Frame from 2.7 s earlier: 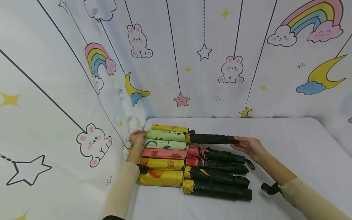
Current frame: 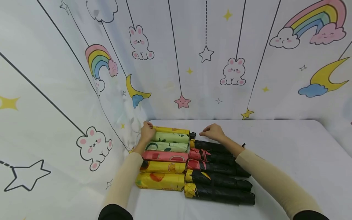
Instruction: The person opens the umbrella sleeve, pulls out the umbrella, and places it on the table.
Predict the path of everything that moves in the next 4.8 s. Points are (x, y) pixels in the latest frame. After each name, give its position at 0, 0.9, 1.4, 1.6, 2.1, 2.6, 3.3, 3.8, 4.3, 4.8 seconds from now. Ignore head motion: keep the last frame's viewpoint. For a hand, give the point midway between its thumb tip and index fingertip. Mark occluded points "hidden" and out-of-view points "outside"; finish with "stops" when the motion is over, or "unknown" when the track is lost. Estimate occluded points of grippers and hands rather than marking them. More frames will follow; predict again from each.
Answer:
left hand: (153, 127) (152, 129) (151, 127) (150, 126) (148, 128) (147, 128) stops
right hand: (203, 134) (194, 135) (193, 136) (193, 133) (193, 130) (192, 129) (196, 128) (201, 127) (202, 126) (204, 126)

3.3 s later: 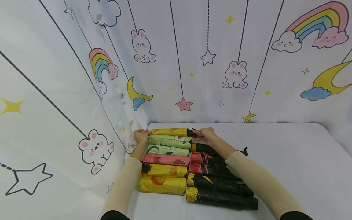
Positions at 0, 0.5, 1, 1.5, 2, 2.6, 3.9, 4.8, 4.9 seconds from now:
black folded umbrella with yellow tip: (191, 133) (193, 133) (194, 133) (196, 132) (198, 132) (198, 132) (203, 132) (210, 133) (211, 134)
right hand: (198, 131) (202, 130) (203, 129) (206, 129) (210, 130) (212, 130) (225, 131) (235, 133) (236, 134)

